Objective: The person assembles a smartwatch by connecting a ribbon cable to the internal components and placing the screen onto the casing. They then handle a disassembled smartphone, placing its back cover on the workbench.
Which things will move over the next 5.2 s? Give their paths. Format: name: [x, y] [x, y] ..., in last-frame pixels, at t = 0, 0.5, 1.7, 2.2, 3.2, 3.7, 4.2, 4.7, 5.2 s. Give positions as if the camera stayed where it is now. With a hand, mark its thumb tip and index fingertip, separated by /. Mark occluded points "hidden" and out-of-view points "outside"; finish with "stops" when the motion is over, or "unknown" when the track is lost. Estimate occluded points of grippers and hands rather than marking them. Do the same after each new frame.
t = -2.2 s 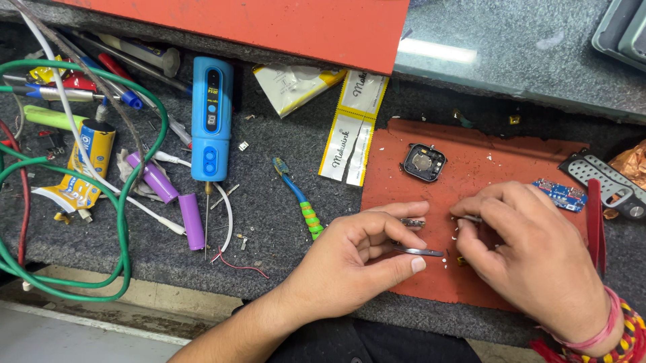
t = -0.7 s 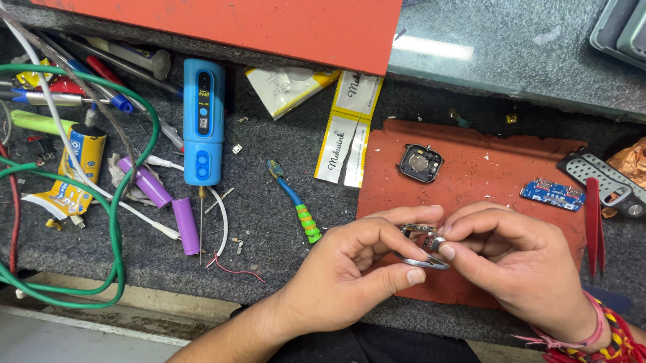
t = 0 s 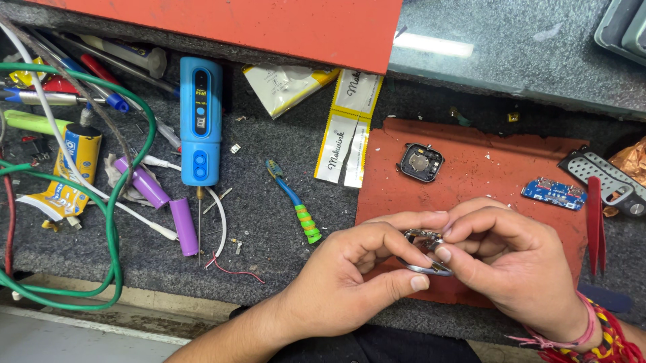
smartwatch screen with attached circuit board: [427, 266] [427, 268] [424, 258] [432, 264] [434, 267] [429, 254] [427, 254] [425, 252] [422, 253]
small silver watch battery: [440, 242] [447, 242] [448, 245] [455, 246] [457, 248] [443, 236] [449, 231] [449, 228] [452, 238]
left hand: [419, 283]/[425, 269] [420, 285]/[426, 272] [411, 271]/[415, 258] [422, 278]/[432, 264] [421, 279]/[432, 266] [413, 267]/[421, 251] [414, 266]/[423, 249] [410, 265]/[417, 249] [411, 267]/[418, 251]
right hand: [452, 255]/[452, 239] [448, 253]/[452, 236] [447, 256]/[443, 233] [450, 255]/[448, 239] [455, 258]/[453, 237] [459, 250]/[453, 222] [459, 245]/[450, 223] [463, 242]/[462, 218] [453, 263]/[460, 249]

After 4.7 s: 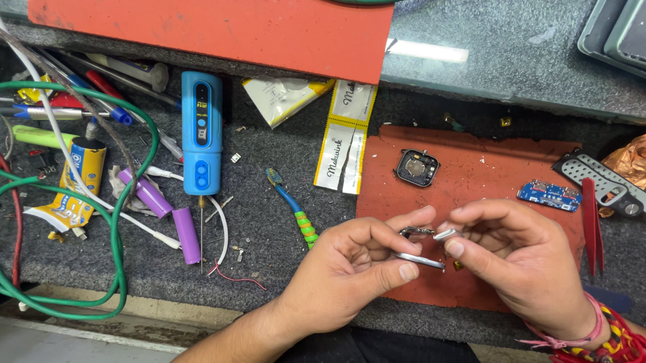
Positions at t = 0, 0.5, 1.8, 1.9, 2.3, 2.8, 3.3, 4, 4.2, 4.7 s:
smartwatch screen with attached circuit board: [420, 258] [417, 259] [420, 254] [421, 255] [419, 255] [419, 255] [419, 261] [413, 253] [410, 244] [420, 241]
small silver watch battery: [445, 234] [447, 243] [437, 228] [433, 232] [451, 227] [451, 231] [443, 244] [458, 218] [447, 210] [453, 210]
left hand: [406, 271]/[412, 255] [406, 273]/[413, 257] [408, 275]/[415, 257] [409, 275]/[415, 257] [409, 274]/[414, 258] [408, 276]/[411, 259] [409, 279]/[412, 264] [404, 268]/[408, 250] [401, 258]/[406, 237] [406, 253]/[415, 229]
right hand: [459, 247]/[457, 224] [448, 268]/[455, 255] [452, 238]/[436, 217] [448, 241]/[432, 227] [459, 245]/[462, 232] [463, 244]/[467, 218] [439, 261]/[449, 252] [453, 239]/[457, 233] [450, 239]/[452, 224] [424, 263]/[433, 228]

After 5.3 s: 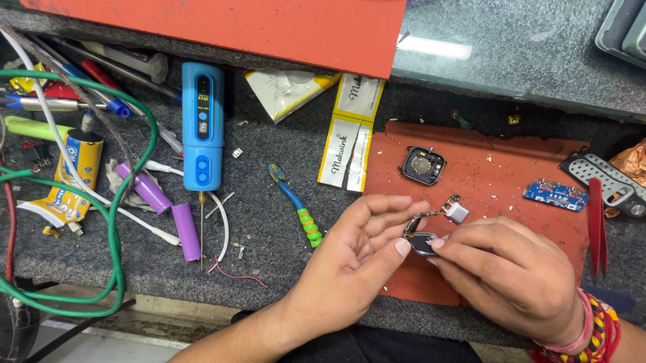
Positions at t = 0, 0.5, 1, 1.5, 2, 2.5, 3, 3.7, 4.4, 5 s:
smartwatch screen with attached circuit board: [423, 243] [424, 250] [436, 222] [442, 197] [455, 171] [451, 171] [450, 169] outside [440, 175] [451, 170]
small silver watch battery: [456, 211] [456, 211] [456, 211] [456, 211] [456, 211] [456, 211] [470, 201] [469, 201] [468, 200] [461, 207]
black smartwatch casing: [423, 165] [423, 165] [423, 165] [423, 165] [457, 157] [442, 154] [445, 154] [446, 157] [448, 161] [454, 165]
left hand: [403, 245]/[407, 203] [400, 242]/[407, 205] [397, 233]/[403, 200] [415, 224]/[417, 172] [431, 197]/[473, 164] [413, 178]/[440, 160] [406, 181]/[430, 161] [472, 130]/[554, 96] [398, 175]/[433, 159] [427, 174]/[454, 131]
right hand: [436, 261]/[440, 242] [439, 271]/[444, 252] [454, 241]/[467, 222] [457, 216]/[471, 184] [470, 198]/[491, 164] [481, 195]/[496, 165] [469, 221]/[479, 188] [484, 226]/[493, 200] [467, 219]/[479, 189] [472, 184]/[468, 164]

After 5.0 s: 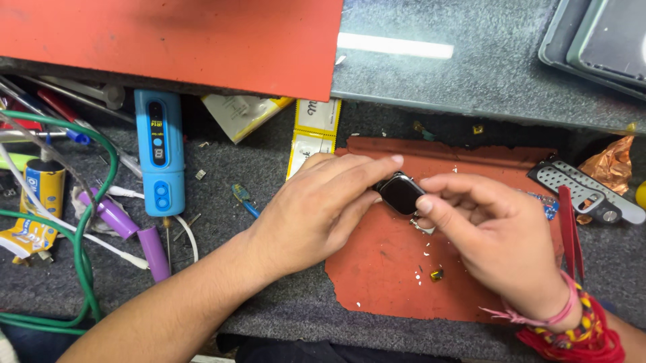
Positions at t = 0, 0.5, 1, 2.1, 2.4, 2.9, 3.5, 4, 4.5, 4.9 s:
smartwatch screen with attached circuit board: [402, 195] [421, 199] [421, 219] [395, 198] [398, 191] [396, 192] [404, 213] [405, 216] [400, 211] [399, 208]
small silver watch battery: [424, 225] [424, 225] hidden [422, 223] [425, 222] [409, 239] [397, 252] [401, 233] [393, 228] [391, 227]
left hand: [375, 201]/[394, 161] [381, 227]/[388, 165] [381, 240]/[402, 197] [367, 201]/[378, 179] [367, 194]/[379, 174] [366, 195]/[382, 175] [376, 219]/[392, 201] stops
right hand: [426, 206]/[423, 185] [453, 199]/[442, 185] [456, 219]/[448, 201] [424, 230]/[442, 204] [424, 242]/[438, 222] [416, 255]/[419, 234] [403, 275]/[407, 253] [405, 261]/[399, 247] [385, 254]/[389, 244] [384, 249]/[388, 238]

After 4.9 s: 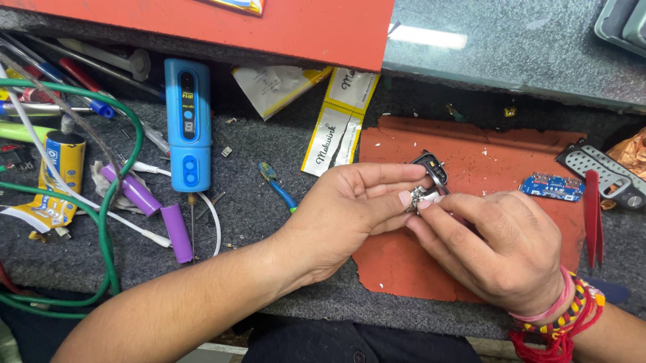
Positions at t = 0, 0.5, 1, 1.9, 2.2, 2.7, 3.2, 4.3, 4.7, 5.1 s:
smartwatch screen with attached circuit board: [436, 180] [441, 185] [437, 182] [446, 185] [447, 184] [444, 179] [443, 177] [450, 185] [473, 212] [466, 220]
small silver watch battery: [427, 201] [433, 204] [427, 204] [441, 206] [443, 204] [444, 204] [444, 203] [451, 210] [473, 249] hidden
left hand: [410, 193]/[425, 175] [409, 194]/[424, 176] [410, 198]/[424, 178] [412, 205]/[429, 185] [419, 212]/[431, 185] [420, 213]/[430, 184] [420, 213]/[430, 181] [424, 222]/[433, 186] [431, 256]/[451, 216] [424, 242]/[440, 209]
right hand: [420, 221]/[427, 209] [431, 225]/[431, 218] [421, 224]/[426, 216] [434, 220]/[444, 217] [436, 222]/[447, 217] [432, 227]/[446, 220] [435, 225]/[448, 219] [450, 231]/[476, 201] [505, 250]/[482, 188] [473, 254]/[477, 203]

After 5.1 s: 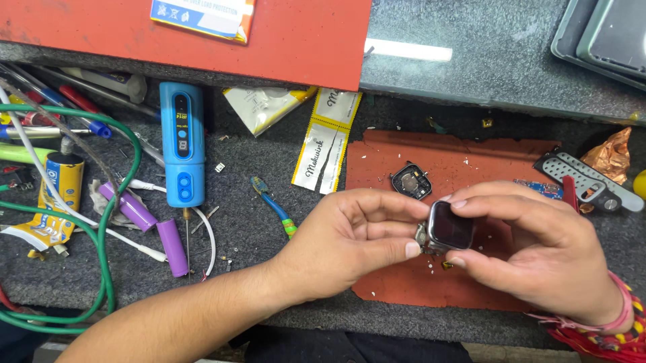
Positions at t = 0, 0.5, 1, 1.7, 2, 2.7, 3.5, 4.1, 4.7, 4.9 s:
smartwatch screen with attached circuit board: [451, 226] [438, 222] [425, 230] [421, 233] [419, 234] [420, 235] [418, 231] [420, 224] [419, 218] [420, 218]
left hand: [411, 248]/[426, 215] [406, 238]/[419, 208] [405, 238]/[415, 207] [401, 239]/[408, 204] [400, 241]/[408, 204] [402, 240]/[409, 202] [398, 235]/[406, 196] [402, 225]/[410, 193] [396, 225]/[407, 186] [396, 224]/[407, 184]
right hand: [460, 259]/[461, 210] [443, 251]/[447, 208] [429, 258]/[435, 220] [426, 262]/[430, 221] [423, 263]/[429, 222] [424, 262]/[429, 222] [423, 259]/[434, 201] [422, 253]/[431, 196] [423, 244]/[428, 194] [422, 243]/[427, 194]

